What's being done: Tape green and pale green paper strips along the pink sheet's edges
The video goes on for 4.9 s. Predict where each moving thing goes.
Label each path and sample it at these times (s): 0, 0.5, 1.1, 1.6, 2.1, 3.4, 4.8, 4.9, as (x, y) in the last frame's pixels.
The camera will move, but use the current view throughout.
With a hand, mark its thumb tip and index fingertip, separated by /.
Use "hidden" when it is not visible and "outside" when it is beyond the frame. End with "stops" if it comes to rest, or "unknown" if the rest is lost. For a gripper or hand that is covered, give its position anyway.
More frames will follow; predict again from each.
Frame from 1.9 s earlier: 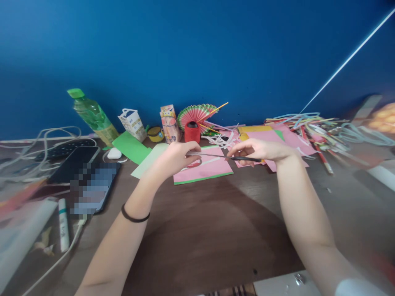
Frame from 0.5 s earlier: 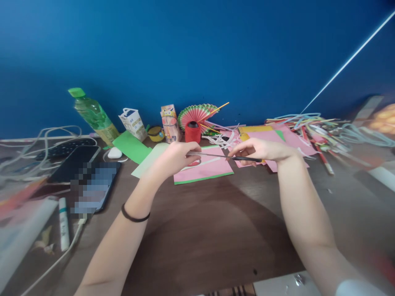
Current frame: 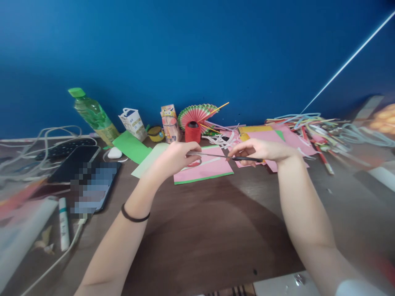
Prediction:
right hand: (238, 162)/(227, 161) (240, 163)/(229, 162) (241, 165)/(231, 163) (238, 167)/(229, 164) (237, 167)/(228, 164) (238, 165)/(228, 163) (237, 167)/(230, 168) (236, 167)/(232, 168)

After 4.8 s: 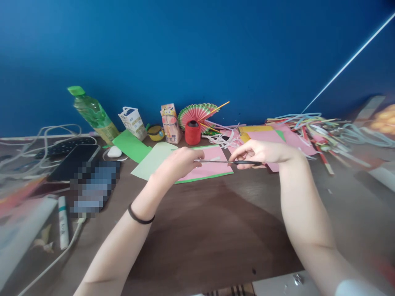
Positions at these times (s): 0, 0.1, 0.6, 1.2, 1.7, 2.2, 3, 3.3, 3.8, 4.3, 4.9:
black-handled scissors: (233, 162) (235, 162) (241, 149) (240, 153) (242, 153) stops
white tape roll: (195, 163) (194, 162) (193, 164) (200, 142) (198, 143) (199, 145) (198, 143) (202, 146) (199, 144) stops
left hand: (198, 162)/(202, 161) (196, 161)/(201, 159) (201, 156)/(200, 148) (196, 145)/(201, 140) (201, 144)/(203, 143) (201, 141)/(204, 145) (205, 150)/(208, 140) (205, 147)/(209, 144) (205, 149)/(204, 144) (204, 148)/(205, 141) (205, 148)/(206, 140)
right hand: (237, 167)/(230, 168) (236, 166)/(232, 168) (241, 154)/(240, 153) (242, 152)/(241, 148) (215, 139)/(210, 137) (206, 146)/(199, 141) (210, 146)/(206, 150) (210, 146)/(206, 145) (211, 147)/(205, 140) (209, 148)/(208, 140) (207, 149)/(209, 140)

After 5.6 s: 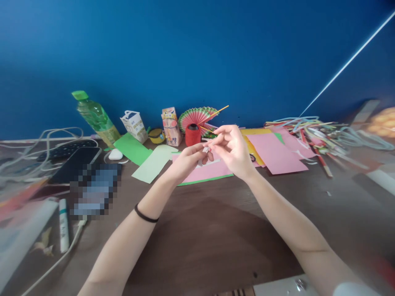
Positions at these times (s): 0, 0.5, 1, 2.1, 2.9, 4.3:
white tape roll: (203, 154) (202, 154) hidden (161, 160) stops
pale green paper strip: (202, 165) (202, 165) (202, 165) (201, 172) (188, 167) (189, 161)
right hand: (212, 145)/(218, 134) (211, 146)/(217, 134) (206, 151)/(208, 139) (209, 147)/(210, 147) (194, 160)/(197, 157) (192, 166)/(199, 161)

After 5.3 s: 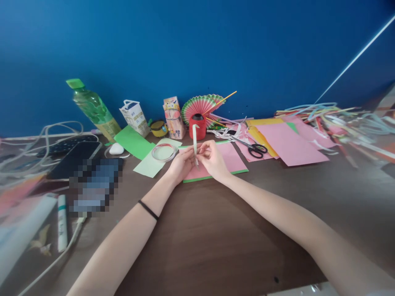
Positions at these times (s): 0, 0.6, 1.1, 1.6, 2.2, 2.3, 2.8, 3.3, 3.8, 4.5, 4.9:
left hand: (195, 151)/(201, 145) (196, 151)/(202, 145) (195, 151)/(200, 144) (195, 150)/(200, 144) (194, 150)/(199, 145) (194, 150)/(199, 145) (193, 149)/(198, 143) (194, 150)/(200, 145) (198, 152)/(194, 154) (193, 149)/(193, 155) (180, 153)/(175, 152)
right hand: (198, 156)/(203, 151) (196, 158)/(202, 152) (196, 160)/(202, 153) (194, 160)/(201, 156) (193, 160)/(202, 158) (193, 161)/(202, 158) (195, 162)/(197, 157) (194, 160)/(197, 163) (196, 159)/(198, 161) (194, 161)/(196, 163) (194, 164)/(200, 168)

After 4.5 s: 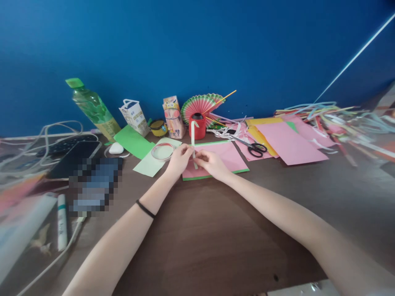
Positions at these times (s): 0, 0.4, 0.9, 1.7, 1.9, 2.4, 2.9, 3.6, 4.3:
white tape roll: (162, 151) (168, 148) (162, 144) (181, 149) (183, 151) hidden hidden hidden hidden
pale green paper strip: (193, 145) (190, 150) (195, 156) (198, 166) stops
left hand: (193, 149)/(192, 154) (180, 152)/(175, 152) (163, 146)/(161, 147) (190, 150)/(192, 150) (190, 150)/(188, 147) (196, 151)/(196, 152) (197, 148)/(196, 156) (198, 151)/(199, 156) (198, 147)/(199, 155)
right hand: (194, 160)/(196, 162) (194, 163)/(199, 167) (201, 163)/(206, 167) (204, 146)/(192, 138) (204, 148)/(191, 139) (200, 146)/(200, 146) (201, 147)/(197, 145) (204, 147)/(199, 149) (203, 147)/(201, 148)

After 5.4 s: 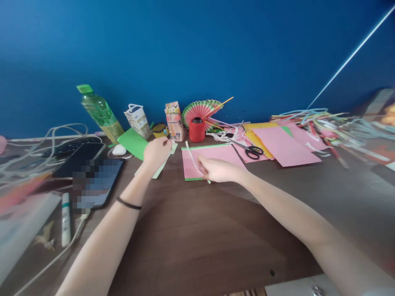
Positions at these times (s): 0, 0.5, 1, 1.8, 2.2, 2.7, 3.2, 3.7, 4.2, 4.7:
white tape roll: (168, 146) hidden hidden (164, 156) stops
pale green paper strip: (196, 164) (194, 156) (193, 155) (200, 159) (200, 154) (198, 156) (195, 154) (192, 156) (191, 141) (201, 142)
left hand: (169, 143)/(170, 151) (177, 157)/(174, 163) (176, 155)/(173, 160) (204, 156)/(206, 164) (202, 153)/(206, 155) (202, 154)/(206, 154) (199, 143)/(201, 144) (198, 140)/(196, 144) (197, 143)/(198, 145) (201, 151)/(202, 153)
right hand: (207, 178)/(204, 171) (215, 161)/(211, 152) (218, 159)/(213, 151) (207, 147)/(208, 140) (208, 144)/(208, 148) (208, 143)/(207, 147) (209, 143)/(200, 140) (207, 145)/(197, 140) (209, 139)/(203, 138) (206, 149)/(207, 152)

